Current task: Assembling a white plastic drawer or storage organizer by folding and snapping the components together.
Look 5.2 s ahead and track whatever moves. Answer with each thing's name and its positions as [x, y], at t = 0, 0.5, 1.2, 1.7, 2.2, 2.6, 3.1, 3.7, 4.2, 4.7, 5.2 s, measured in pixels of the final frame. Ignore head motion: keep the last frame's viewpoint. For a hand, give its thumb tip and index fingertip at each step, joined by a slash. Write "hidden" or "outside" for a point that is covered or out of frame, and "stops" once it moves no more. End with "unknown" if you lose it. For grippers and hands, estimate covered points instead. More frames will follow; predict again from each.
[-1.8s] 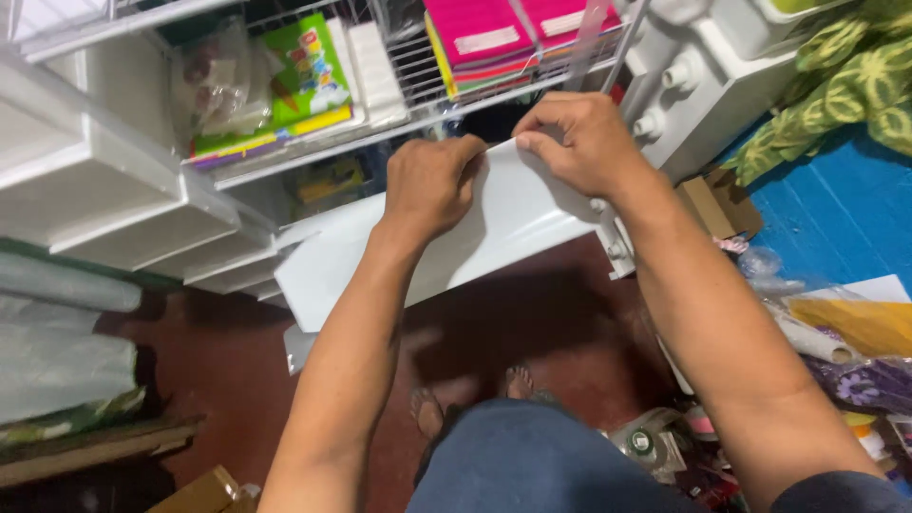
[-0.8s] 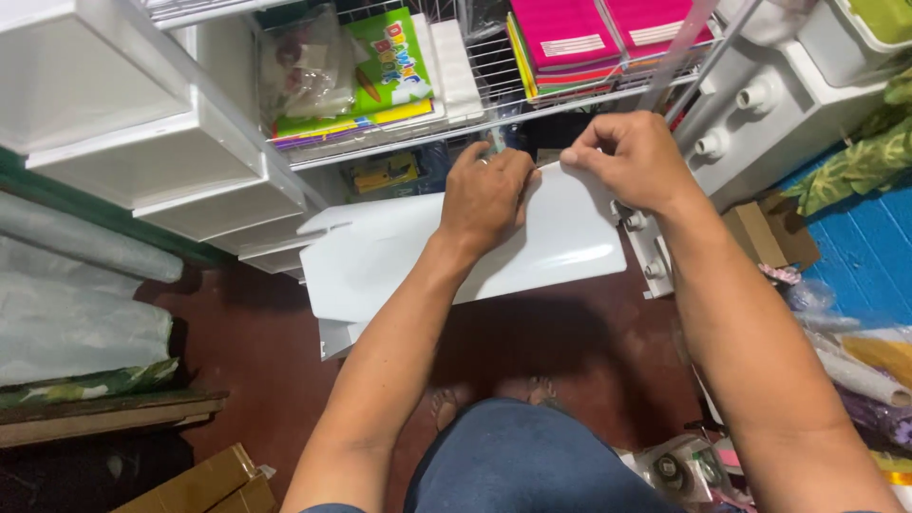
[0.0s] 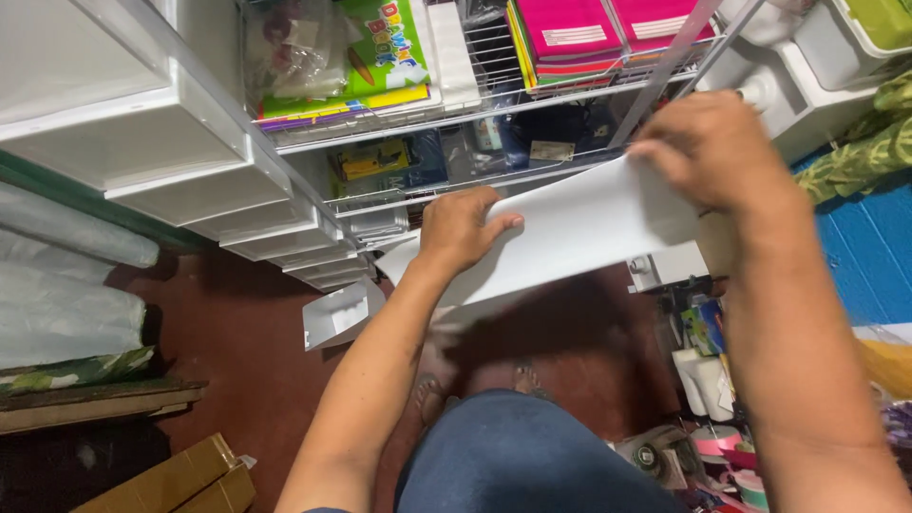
white foldable plastic drawer sheet: [549, 235] [525, 231] [521, 239] [539, 234] [544, 240] [530, 236] [523, 240] [491, 242] [492, 246] [499, 245] [505, 231]
left hand: [522, 221]/[498, 204] [492, 211]/[479, 203] [483, 206]/[467, 211] [467, 206]/[454, 212] [472, 191]/[465, 190] [482, 201]/[470, 197] [513, 200]/[504, 206] [499, 196]/[489, 200] [493, 203]/[491, 200] [516, 194]/[514, 190] [434, 178]/[442, 180]
right hand: [637, 148]/[650, 139] [519, 193]/[529, 195] [497, 203]/[509, 202] [497, 193]/[508, 194] [493, 187]/[511, 192] [514, 189]/[531, 192] [526, 199]/[546, 201] [561, 195]/[578, 194] [565, 191]/[584, 192] [536, 183]/[545, 178] [590, 204]/[602, 194]

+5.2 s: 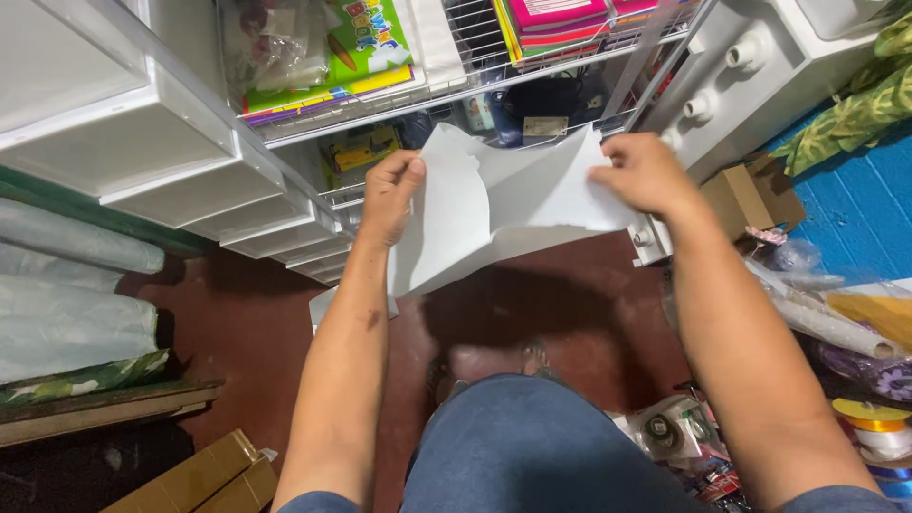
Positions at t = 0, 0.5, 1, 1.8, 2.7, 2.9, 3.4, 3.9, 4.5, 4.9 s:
white foldable plastic drawer sheet: [499, 211] [537, 202] [560, 179] [539, 250] [484, 261] [462, 265] [456, 270] [479, 233] [530, 254] [546, 237]
left hand: [423, 162]/[432, 163] [507, 231]/[468, 163] [510, 198]/[510, 199] [534, 179]/[522, 181] [478, 185]/[472, 188] [469, 195]/[459, 196] [458, 206]/[451, 207] [460, 193]/[469, 156] [519, 203]/[521, 189] [529, 193]/[533, 196]
right hand: [584, 177]/[596, 167] [600, 154]/[615, 132] [630, 131]/[659, 86] [559, 178]/[560, 167] [505, 180]/[502, 171] [484, 179]/[485, 174] [486, 160]/[496, 165] [494, 183]/[492, 168] [545, 191]/[538, 182] [555, 190]/[556, 183]

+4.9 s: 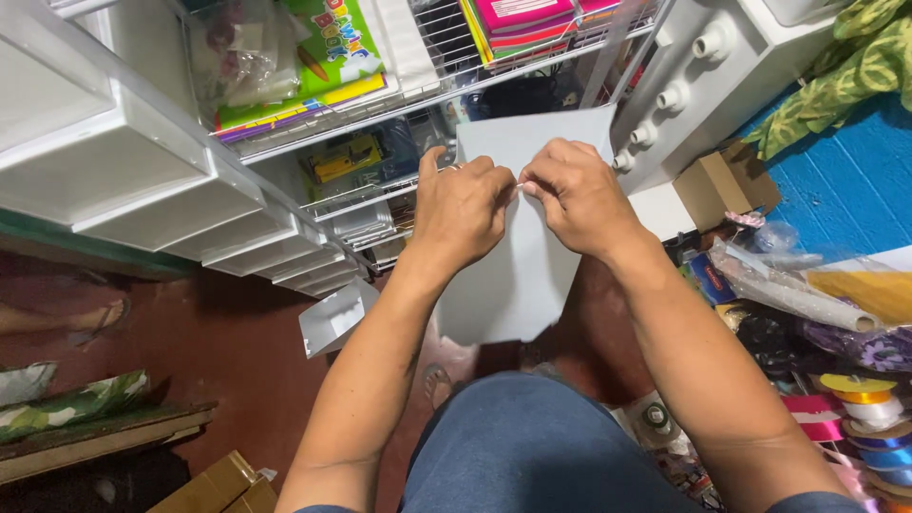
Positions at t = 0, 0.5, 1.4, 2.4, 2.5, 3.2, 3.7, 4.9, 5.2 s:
white foldable plastic drawer sheet: [520, 235] [521, 214] [517, 235] [509, 268] [513, 268] [491, 258] [495, 242] [490, 222] [498, 217]
left hand: [501, 192]/[505, 196] [502, 179]/[498, 184] [431, 209]/[434, 170] [515, 238]/[497, 225] [509, 238]/[500, 211] [495, 232]/[490, 216] [507, 219]/[494, 225] [486, 215]/[478, 216] [478, 240]/[469, 170]
right hand: [525, 188]/[525, 181] [513, 174]/[522, 179] [564, 224]/[539, 222] [533, 215]/[532, 203] [529, 214]/[528, 205] [506, 221]/[505, 218] [513, 216]/[529, 215] [500, 214]/[498, 202] [560, 187]/[544, 187]

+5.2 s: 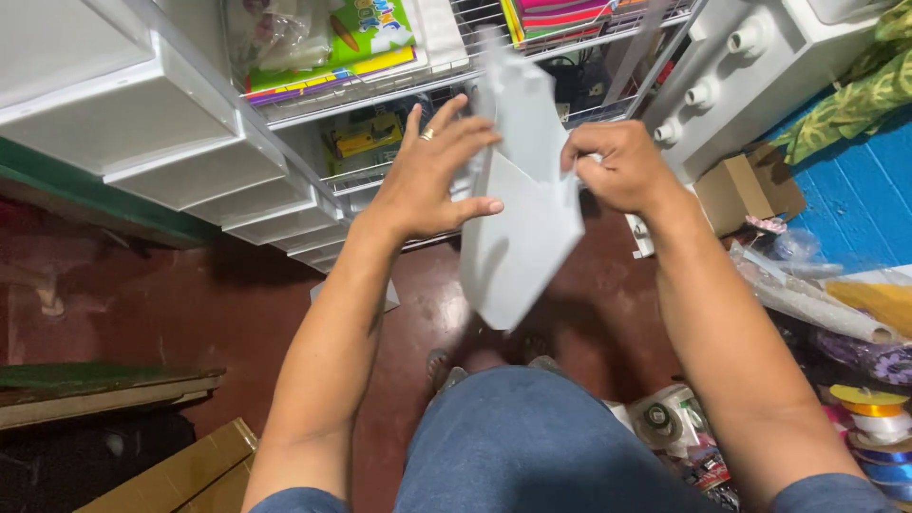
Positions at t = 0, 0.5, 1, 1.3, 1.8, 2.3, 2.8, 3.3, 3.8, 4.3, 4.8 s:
white foldable plastic drawer sheet: [520, 192] [540, 211] [523, 232] [521, 231] [512, 210] [530, 197] [511, 167] [543, 173] [512, 240] [500, 233] [487, 224]
left hand: [501, 212]/[496, 140] [518, 186]/[513, 181] [537, 180]/[535, 143] [535, 182]/[536, 158] [537, 164]/[526, 166] [524, 139]/[514, 142] [364, 121]/[366, 130] [418, 231]/[375, 207] [507, 196]/[476, 145] [500, 208]/[501, 195] [475, 166]/[483, 167]
right hand: [587, 164]/[570, 164] [604, 150]/[583, 146] [559, 167]/[563, 151] [554, 181]/[554, 165] [541, 164]/[552, 157] [535, 133]/[534, 119] [726, 172]/[695, 171] [593, 151]/[593, 140] [523, 175]/[524, 152] [512, 192]/[505, 161] [474, 180]/[489, 176]

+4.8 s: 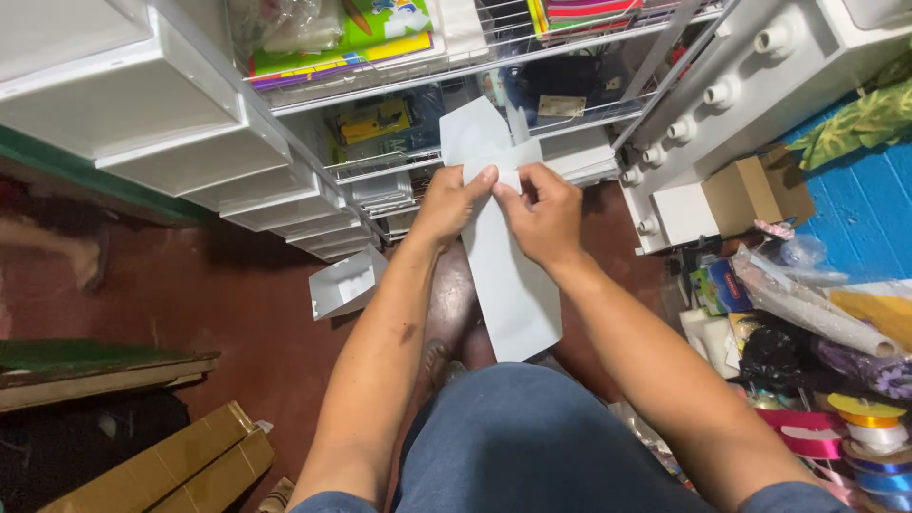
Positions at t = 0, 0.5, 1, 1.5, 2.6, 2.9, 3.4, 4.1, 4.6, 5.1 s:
white foldable plastic drawer sheet: [502, 235] [445, 242] [397, 196] [482, 219] [436, 253] [418, 242] [423, 216] [408, 211] [420, 230] [455, 175]
left hand: [492, 173]/[500, 173] [439, 203]/[441, 210] [440, 195]/[435, 197] [472, 199]/[460, 151] [456, 186]/[462, 189] [428, 185]/[433, 191] [383, 177]/[390, 188] [404, 178]/[404, 189] [398, 176]/[402, 180] [405, 189]/[401, 185]
right hand: [492, 189]/[508, 185] [479, 110]/[485, 115] [396, 124]/[411, 120] [490, 192]/[484, 175] [462, 195]/[463, 176] [443, 188]/[440, 172] [420, 112]/[413, 109] [417, 90]/[408, 52] [389, 159]/[369, 132] [509, 116]/[515, 104]

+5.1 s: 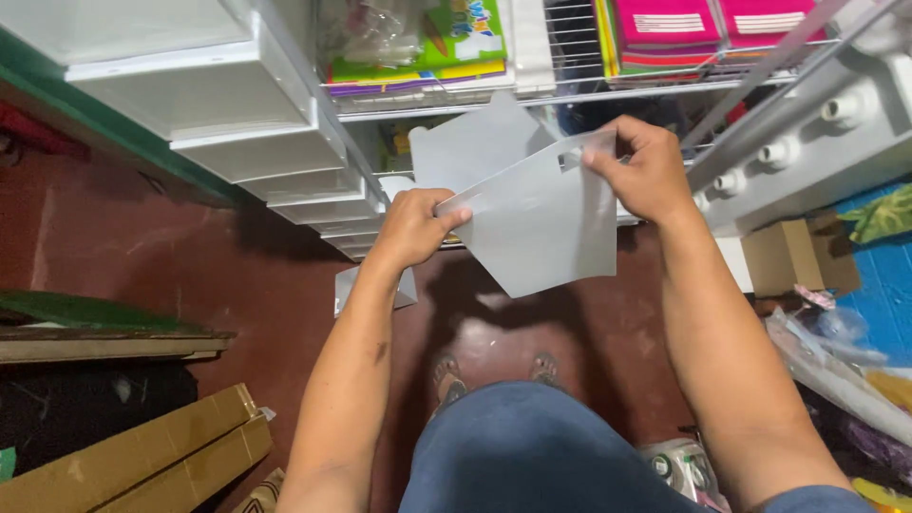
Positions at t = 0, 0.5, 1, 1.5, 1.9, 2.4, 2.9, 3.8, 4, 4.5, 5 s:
white foldable plastic drawer sheet: [520, 207] [549, 270] [521, 275] [528, 273] [492, 234] [498, 250] [454, 217] [460, 231] [483, 238] [498, 270] [513, 282]
left hand: [468, 213]/[463, 207] [501, 228]/[502, 224] [513, 228]/[514, 240] [509, 210]/[501, 214] [510, 204]/[505, 222] [474, 195]/[480, 211] [461, 190]/[451, 198] [432, 189]/[428, 198] [435, 185]/[431, 194] [451, 183]/[441, 194] [524, 295]/[519, 207]
right hand: [586, 158]/[592, 146] [517, 230]/[540, 198] [514, 251]/[528, 217] [510, 239]/[519, 209] [506, 234]/[513, 204] [540, 180]/[531, 188] [471, 203]/[472, 197] [511, 166]/[513, 163] [538, 163]/[535, 160] [566, 225]/[608, 164] [596, 227]/[589, 213]

